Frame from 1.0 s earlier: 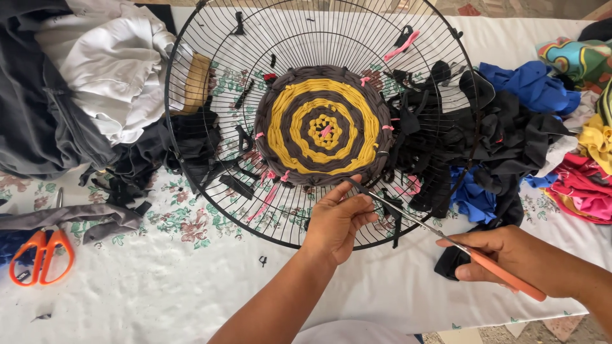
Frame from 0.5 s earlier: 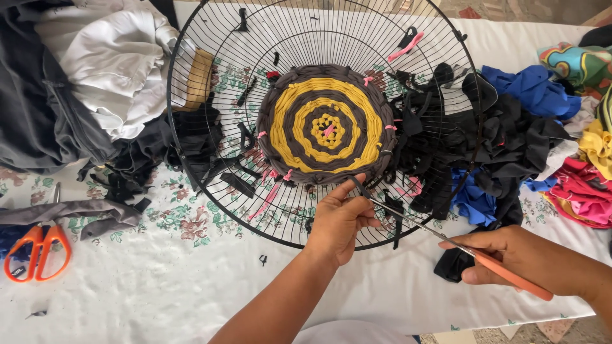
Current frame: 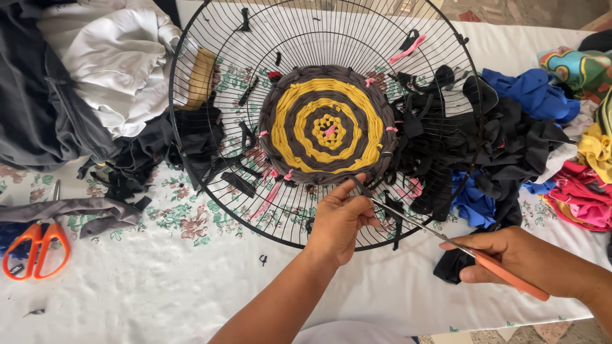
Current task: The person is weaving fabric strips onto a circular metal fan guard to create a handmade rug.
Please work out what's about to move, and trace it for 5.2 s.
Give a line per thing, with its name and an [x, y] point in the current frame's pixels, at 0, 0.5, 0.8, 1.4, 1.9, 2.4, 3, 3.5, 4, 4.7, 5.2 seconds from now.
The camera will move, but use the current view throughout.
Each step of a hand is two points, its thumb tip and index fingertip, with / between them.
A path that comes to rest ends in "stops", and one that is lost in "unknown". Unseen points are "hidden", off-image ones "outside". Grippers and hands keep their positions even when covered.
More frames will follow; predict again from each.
left hand: [369, 201]/[367, 178] [379, 203]/[371, 177] [373, 196]/[371, 180] [366, 189]/[364, 189] [372, 192]/[373, 184] [373, 197]/[369, 183] [377, 200]/[371, 180] [378, 200]/[371, 180] [379, 198]/[374, 189] [381, 201]/[375, 178] [384, 205]/[376, 178]
right hand: [457, 280]/[446, 253] [446, 277]/[432, 246] [446, 275]/[433, 248] [453, 272]/[450, 250] [455, 281]/[438, 256] [453, 283]/[435, 255] [450, 280]/[437, 255] [455, 279]/[440, 255] [451, 276]/[449, 249] [455, 277]/[449, 249] [454, 283]/[444, 251]

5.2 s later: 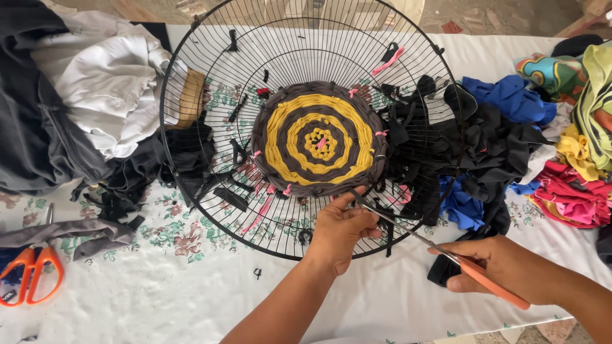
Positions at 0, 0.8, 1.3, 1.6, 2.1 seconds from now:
large orange-handled scissors: [449, 255] [448, 234] [458, 226] [452, 221] [380, 154]
short dark gray fabric strip: [359, 199] [327, 252] stops
left hand: [373, 215]/[364, 189] [384, 199]/[385, 189] [350, 206]/[364, 175] [361, 206]/[366, 197] [359, 180]/[349, 180]
right hand: [445, 289]/[434, 258] [453, 257]/[443, 221] [451, 259]/[447, 222] [444, 254]/[440, 222] [362, 185]/[366, 160]

